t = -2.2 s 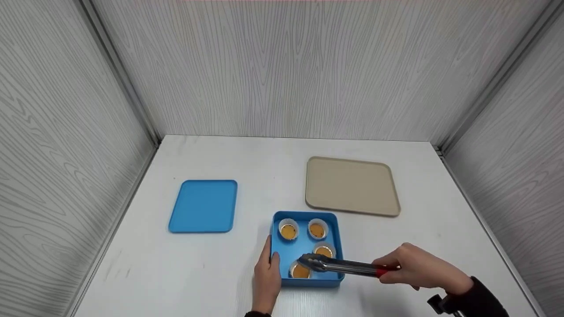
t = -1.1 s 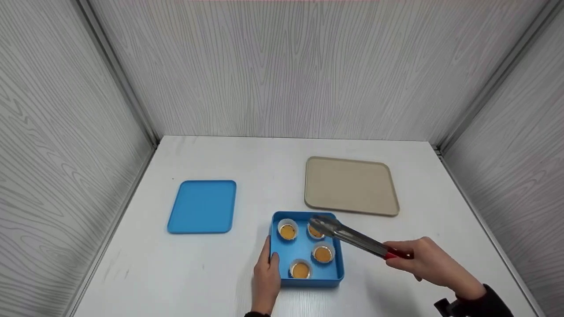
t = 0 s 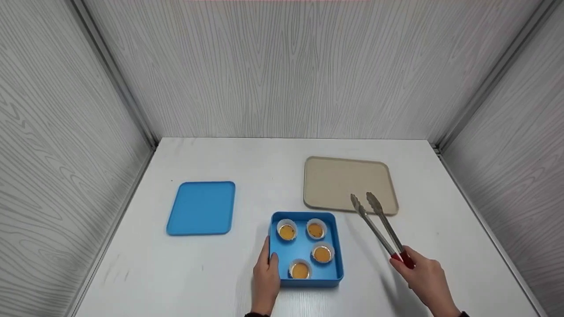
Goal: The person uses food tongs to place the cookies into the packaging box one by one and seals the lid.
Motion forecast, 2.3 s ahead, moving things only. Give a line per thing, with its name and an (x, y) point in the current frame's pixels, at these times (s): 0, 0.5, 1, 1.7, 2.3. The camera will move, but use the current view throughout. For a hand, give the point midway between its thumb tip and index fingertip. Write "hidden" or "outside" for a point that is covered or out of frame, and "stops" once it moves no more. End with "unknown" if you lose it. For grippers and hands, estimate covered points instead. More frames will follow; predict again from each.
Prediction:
right hand: (389, 253) (388, 249) (380, 249) (378, 251) (379, 243)

